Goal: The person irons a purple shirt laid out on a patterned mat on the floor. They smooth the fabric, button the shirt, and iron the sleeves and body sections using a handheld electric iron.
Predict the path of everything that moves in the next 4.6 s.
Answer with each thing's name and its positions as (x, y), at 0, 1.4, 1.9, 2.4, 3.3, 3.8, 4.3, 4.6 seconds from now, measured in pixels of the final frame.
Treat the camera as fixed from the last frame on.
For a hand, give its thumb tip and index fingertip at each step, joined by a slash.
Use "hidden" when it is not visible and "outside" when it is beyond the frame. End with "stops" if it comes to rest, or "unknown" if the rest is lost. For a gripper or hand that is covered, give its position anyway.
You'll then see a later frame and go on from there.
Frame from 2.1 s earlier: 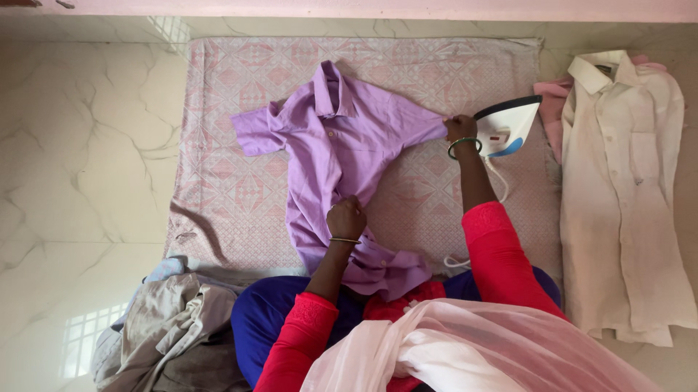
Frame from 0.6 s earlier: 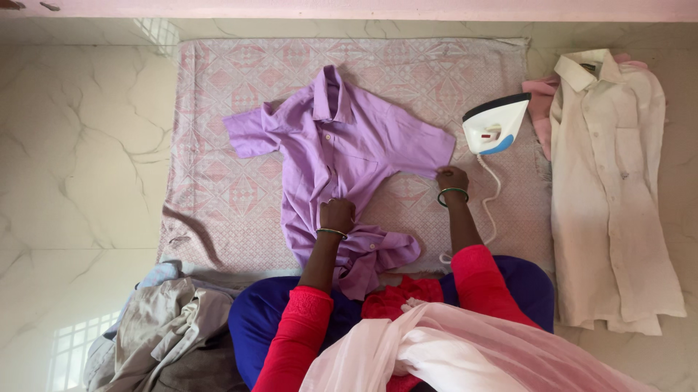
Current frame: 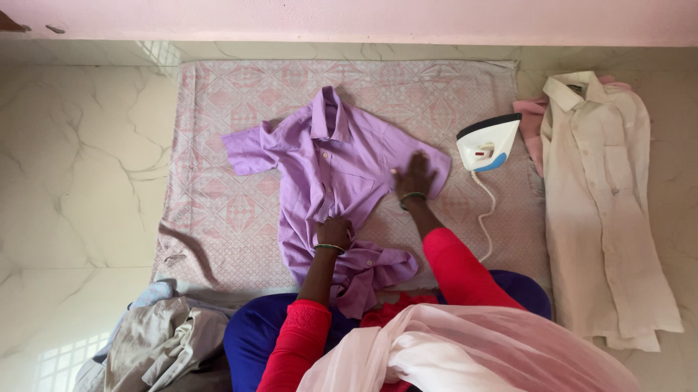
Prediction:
white and blue electric iron: (487, 144) (389, 156) (372, 133) (425, 182) (374, 135) (407, 189) (391, 157) (379, 135)
left hand: (345, 237)/(349, 236) (357, 243)/(355, 234) (355, 236)/(352, 228) (344, 234)/(345, 233) (352, 243)/(347, 237) (336, 234)/(332, 228) (343, 238)/(338, 228) (342, 236)/(337, 228)
right hand: (393, 167)/(416, 149) (382, 140)/(380, 123) (363, 115)/(361, 99) (420, 167)/(419, 149) (363, 120)/(362, 105) (402, 179)/(397, 160) (385, 142)/(384, 126) (376, 119)/(374, 103)

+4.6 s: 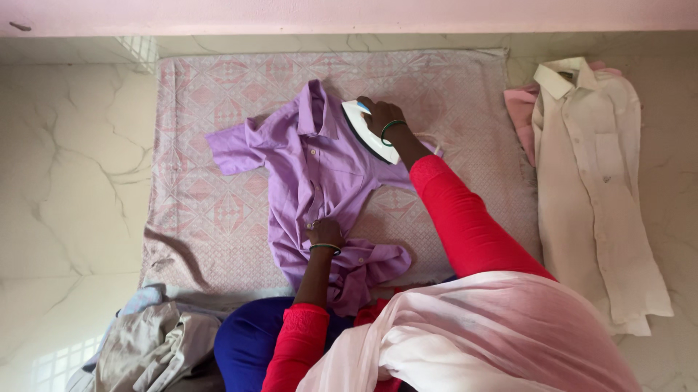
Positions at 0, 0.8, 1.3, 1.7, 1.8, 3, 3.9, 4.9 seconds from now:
purple short-sleeved shirt: (320, 192) (329, 203) (322, 197) (323, 203) (323, 204) (327, 208) (333, 206) (323, 201)
white and blue electric iron: (370, 131) (444, 178) (410, 198) (398, 163) (398, 158) (413, 161) (360, 130) (398, 159)
left hand: (337, 237)/(332, 229) (347, 289)/(347, 263) (347, 278)/(348, 256) (350, 285)/(345, 262) (349, 286)/(345, 261) (350, 290)/(348, 264) (356, 286)/(349, 261) (356, 275)/(351, 260)
right hand: (364, 115)/(362, 98) (444, 175)/(450, 142) (412, 196)/(411, 167) (398, 156)/(398, 130) (396, 150)/(396, 123) (411, 158)/(424, 136) (363, 128)/(359, 96) (409, 159)/(401, 130)

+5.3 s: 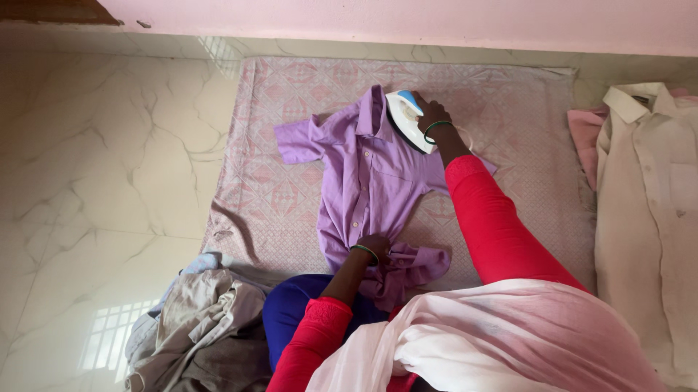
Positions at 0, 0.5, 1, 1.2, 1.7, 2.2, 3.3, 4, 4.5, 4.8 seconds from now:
purple short-sleeved shirt: (371, 192) (361, 180) (362, 185) (360, 184) (366, 182) (365, 189) (369, 200) (364, 199) (366, 198) (372, 199)
white and blue electric iron: (410, 120) (459, 175) (465, 189) (425, 186) (489, 221) (461, 185) (531, 238) (549, 128) (539, 129) (533, 140)
left hand: (391, 266)/(385, 254) (380, 258)/(378, 243) (381, 259)/(379, 245) (380, 257)/(378, 244) (382, 258)/(382, 242) (382, 264)/(380, 250) (385, 276)/(386, 253) (383, 270)/(380, 256) (384, 270)/(379, 257) (387, 265)/(382, 255)
right hand: (417, 120)/(414, 90) (471, 170)/(467, 139) (471, 172)/(459, 143) (429, 170)/(416, 144) (494, 203)/(483, 172) (464, 172)/(460, 141) (521, 206)/(532, 182) (508, 147)/(534, 136) (504, 146)/(529, 137) (468, 183)/(488, 166)

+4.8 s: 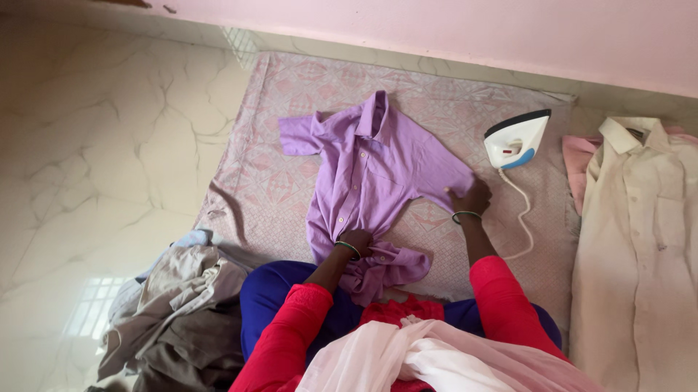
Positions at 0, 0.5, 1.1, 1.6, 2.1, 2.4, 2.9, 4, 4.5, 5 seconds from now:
purple short-sleeved shirt: (364, 192) (362, 190) (368, 189) (408, 220) (416, 221) (411, 216) (418, 228) (414, 214) (410, 210) (404, 208)
left hand: (372, 255)/(369, 246) (374, 256)/(371, 245) (382, 260)/(380, 249) (375, 227)/(373, 211) (361, 236)/(350, 236) (353, 192)/(337, 176) (342, 171)/(341, 152) (344, 141)/(338, 142) (324, 147)/(314, 120) (342, 149)/(348, 141)
right hand: (455, 185)/(474, 170) (456, 183)/(486, 167) (484, 179)/(492, 177) (542, 249)/(560, 251) (423, 212)/(430, 198) (428, 174)/(438, 170) (451, 159)/(453, 160) (442, 143)/(455, 144) (349, 250)/(347, 240) (375, 191)/(380, 178)

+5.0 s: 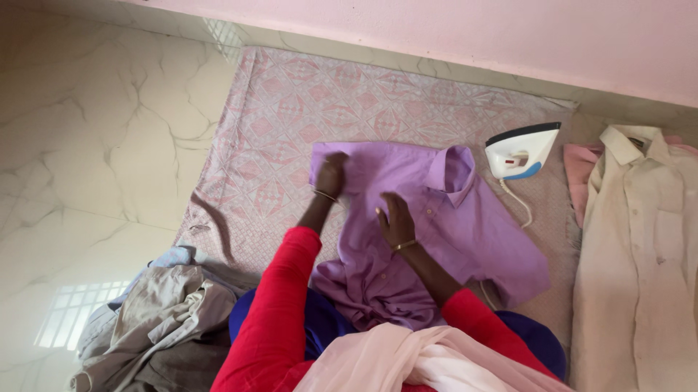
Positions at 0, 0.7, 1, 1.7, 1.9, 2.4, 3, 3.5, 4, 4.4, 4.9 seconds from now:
white and blue electric iron: (520, 152) (520, 152) (520, 152) (520, 152) (520, 152) (520, 152) (520, 152) (520, 152) (520, 152) (518, 136) (481, 146)
left hand: (341, 161)/(348, 152) (294, 148)/(294, 144) (308, 174)/(304, 176) (311, 165)/(306, 167) (310, 166)/(305, 170) (320, 168)/(316, 157) (322, 176)/(313, 151) (325, 163)/(323, 146) (340, 176)/(324, 154) (374, 240)/(361, 207) (381, 251)/(372, 216)
right hand: (378, 210)/(383, 195) (390, 180)/(402, 156) (397, 237)/(403, 223) (435, 236)/(451, 227) (435, 236)/(451, 227) (433, 179)/(453, 160) (428, 157)/(450, 136) (405, 165)/(413, 141) (383, 192)/(396, 166) (501, 147)/(537, 147) (483, 136)/(506, 126)

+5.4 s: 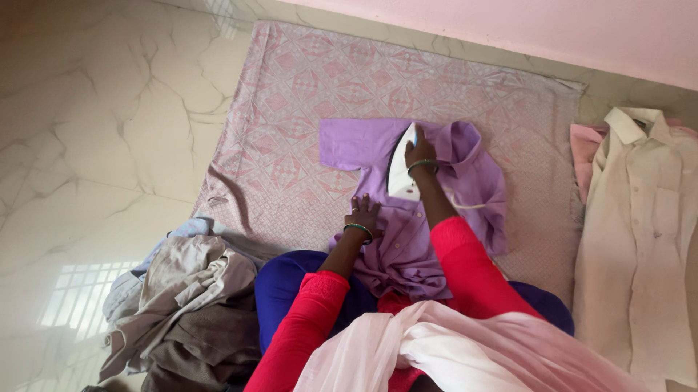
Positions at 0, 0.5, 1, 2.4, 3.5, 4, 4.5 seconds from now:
white and blue electric iron: (407, 163) (411, 165) (496, 161) (618, 251) (402, 155) (385, 153) (368, 135)
left hand: (383, 236)/(378, 202) (387, 235)/(380, 202) (388, 237)/(382, 201) (450, 131)/(449, 134) (325, 135)/(311, 125) (355, 199)/(344, 180) (384, 232)/(371, 218)
right hand: (408, 143)/(418, 126) (407, 147)/(414, 127) (496, 144)/(506, 132) (611, 250)/(630, 241) (398, 152)/(406, 126) (382, 152)/(389, 123) (369, 129)/(368, 102)

